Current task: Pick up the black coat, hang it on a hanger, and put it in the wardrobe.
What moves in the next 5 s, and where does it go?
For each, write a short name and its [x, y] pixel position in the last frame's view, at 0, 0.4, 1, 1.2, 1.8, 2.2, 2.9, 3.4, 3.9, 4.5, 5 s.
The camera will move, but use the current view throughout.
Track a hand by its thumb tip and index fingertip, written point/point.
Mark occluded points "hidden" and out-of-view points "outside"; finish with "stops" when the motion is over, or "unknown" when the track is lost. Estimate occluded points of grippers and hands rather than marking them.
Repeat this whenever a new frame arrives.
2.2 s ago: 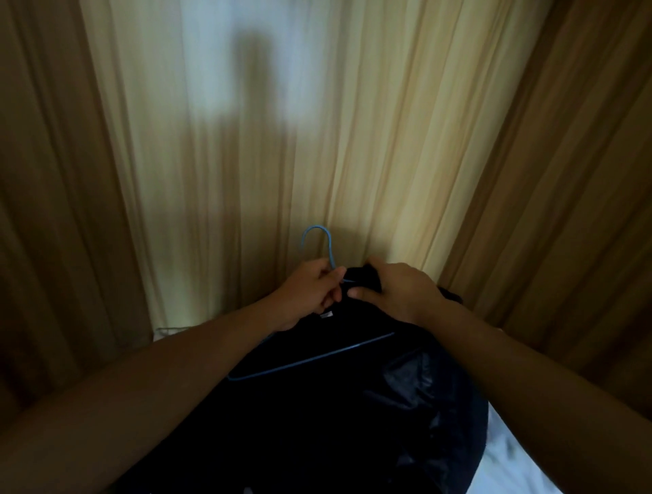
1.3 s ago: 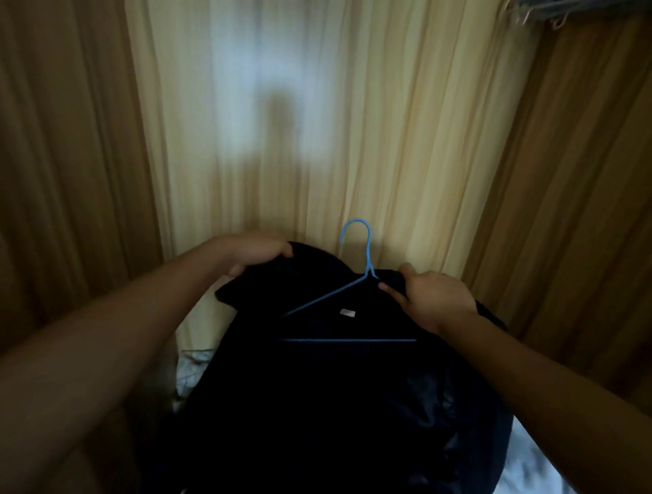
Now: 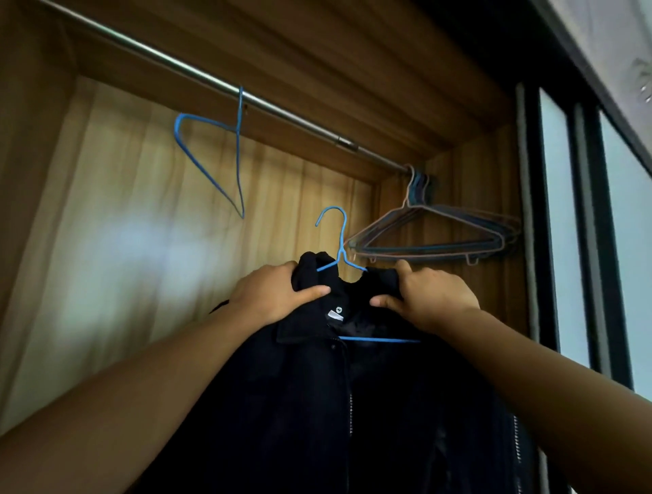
black coat: [341, 397] [364, 325] [382, 282] [378, 279] [362, 304] [365, 312] [369, 308] [365, 316] [371, 327] [373, 358] [384, 371]
blue wire hanger: [346, 295] [375, 236] [398, 199] [391, 196] [378, 217] [374, 222] stops
left hand: [328, 288]/[301, 276] [358, 229]/[332, 225] [376, 187]/[350, 180] [368, 183]/[339, 178] [334, 216]/[318, 209] [323, 226]/[322, 214] [353, 245]/[351, 221] [348, 254]/[351, 232] [349, 323]/[338, 304] [332, 457]/[332, 429] outside
right hand: [371, 295]/[400, 273] [397, 219]/[422, 213] [429, 179]/[430, 170] [415, 175]/[413, 167] [420, 212]/[422, 199] [430, 231]/[421, 199] [381, 253]/[376, 224] [386, 248]/[402, 228] [374, 318]/[409, 293] [363, 455]/[372, 463] outside

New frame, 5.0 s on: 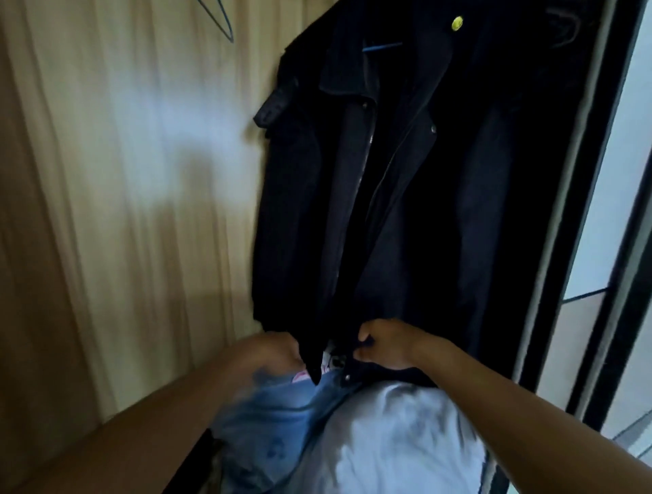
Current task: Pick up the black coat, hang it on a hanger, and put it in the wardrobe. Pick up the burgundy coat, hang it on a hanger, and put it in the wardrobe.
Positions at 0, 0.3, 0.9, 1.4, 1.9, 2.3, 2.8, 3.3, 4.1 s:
left hand: [299, 366]/[287, 373] [266, 411]/[256, 407] unknown
right hand: [354, 352]/[360, 342] [338, 392]/[349, 389] outside unknown

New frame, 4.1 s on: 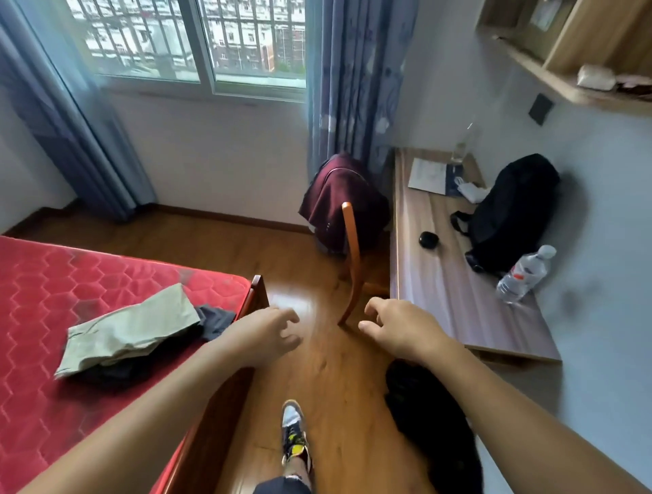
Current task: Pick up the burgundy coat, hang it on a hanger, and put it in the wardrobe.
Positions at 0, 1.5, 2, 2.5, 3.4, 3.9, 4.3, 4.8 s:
burgundy zippered coat: [341, 202] [347, 205] [343, 219] [341, 199] [252, 174] [83, 331] outside hidden
left hand: [302, 335]/[297, 320] [342, 167]/[338, 153] [353, 170]/[349, 164] [346, 150]/[340, 147] [236, 122]/[224, 121] [6, 295]/outside outside unknown
right hand: [359, 320]/[367, 311] [362, 169]/[368, 180] [363, 172]/[354, 189] [366, 154]/[373, 162] [247, 95]/[251, 94] outside outside unknown

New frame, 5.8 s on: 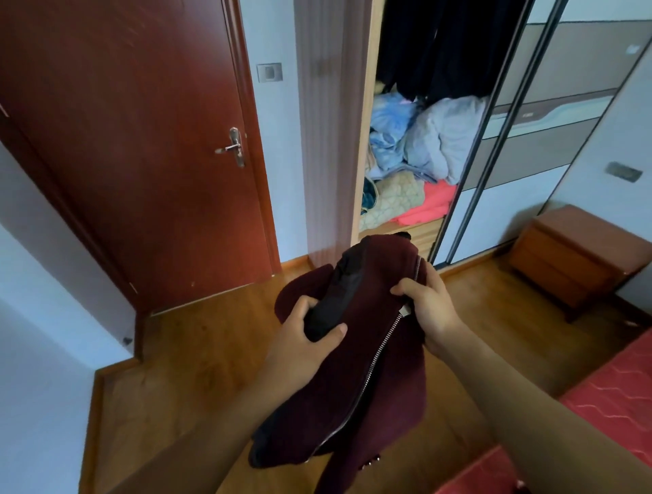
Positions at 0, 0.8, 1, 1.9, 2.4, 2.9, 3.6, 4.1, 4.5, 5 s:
burgundy zippered coat: [351, 356] [458, 162] [460, 131] [409, 62] [385, 130] [382, 128] [384, 126] [385, 128] [383, 124] [392, 111]
left hand: [347, 325]/[330, 318] [446, 147]/[434, 147] [450, 115]/[438, 116] [388, 64]/[379, 66] [384, 133]/[370, 133] [376, 126]/[363, 135] [374, 125]/[365, 123] [358, 138]/[357, 132] [365, 130]/[351, 121] [361, 146]/[355, 134]
right hand: [394, 292]/[393, 265] [473, 130]/[473, 123] [473, 99]/[471, 92] [394, 43]/[390, 30] [385, 122]/[374, 119] [378, 122]/[376, 111] [371, 111]/[364, 102] [382, 106]/[378, 99] [381, 96]/[383, 95] [398, 68]/[399, 63]

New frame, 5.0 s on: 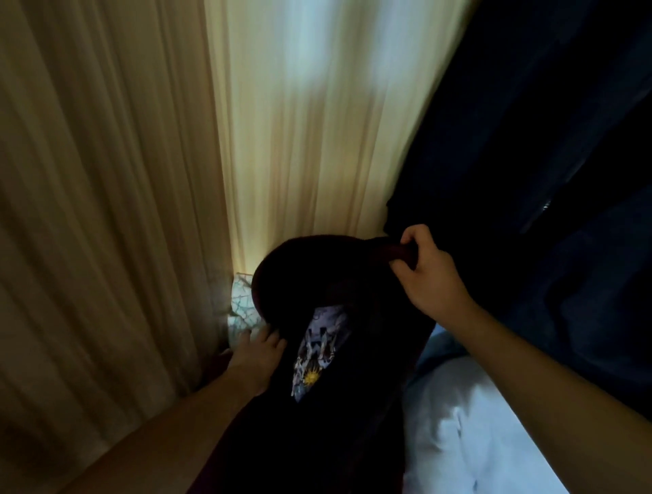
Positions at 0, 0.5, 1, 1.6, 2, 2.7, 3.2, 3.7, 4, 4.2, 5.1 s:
burgundy zippered coat: [326, 372] [333, 391] [349, 307] [369, 261] [344, 206] [381, 245] [356, 320] [349, 279] stops
left hand: [271, 375]/[281, 334] [269, 343]/[269, 331] [241, 131]/[216, 116] [243, 54]/[242, 15] outside [313, 79]/[253, 122] [277, 257]/[272, 242] [302, 139]/[294, 134] outside outside unknown
right hand: [393, 258]/[401, 246] [427, 317]/[442, 277] [483, 148]/[516, 115] [649, 78]/[518, 110] [504, 43]/outside [460, 72]/[476, 87] [411, 244]/[426, 211] [423, 109]/[430, 124] outside outside unknown

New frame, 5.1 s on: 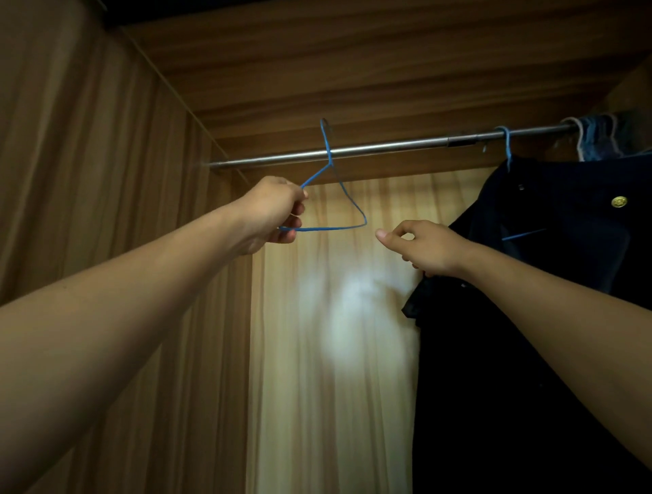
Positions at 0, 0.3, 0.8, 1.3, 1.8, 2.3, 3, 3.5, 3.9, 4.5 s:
blue wire hanger: [326, 202] [319, 260] [398, 438] outside outside outside outside outside outside [425, 468]
left hand: [304, 194]/[308, 197] [302, 266]/[306, 265] outside/[407, 477] [373, 493]/outside outside outside outside outside outside [397, 442]/[401, 433]
right hand: [377, 228]/[390, 242] [373, 234]/[382, 253] [384, 376]/[377, 383] [378, 464]/[382, 474] outside outside outside outside outside [428, 442]/[448, 412]

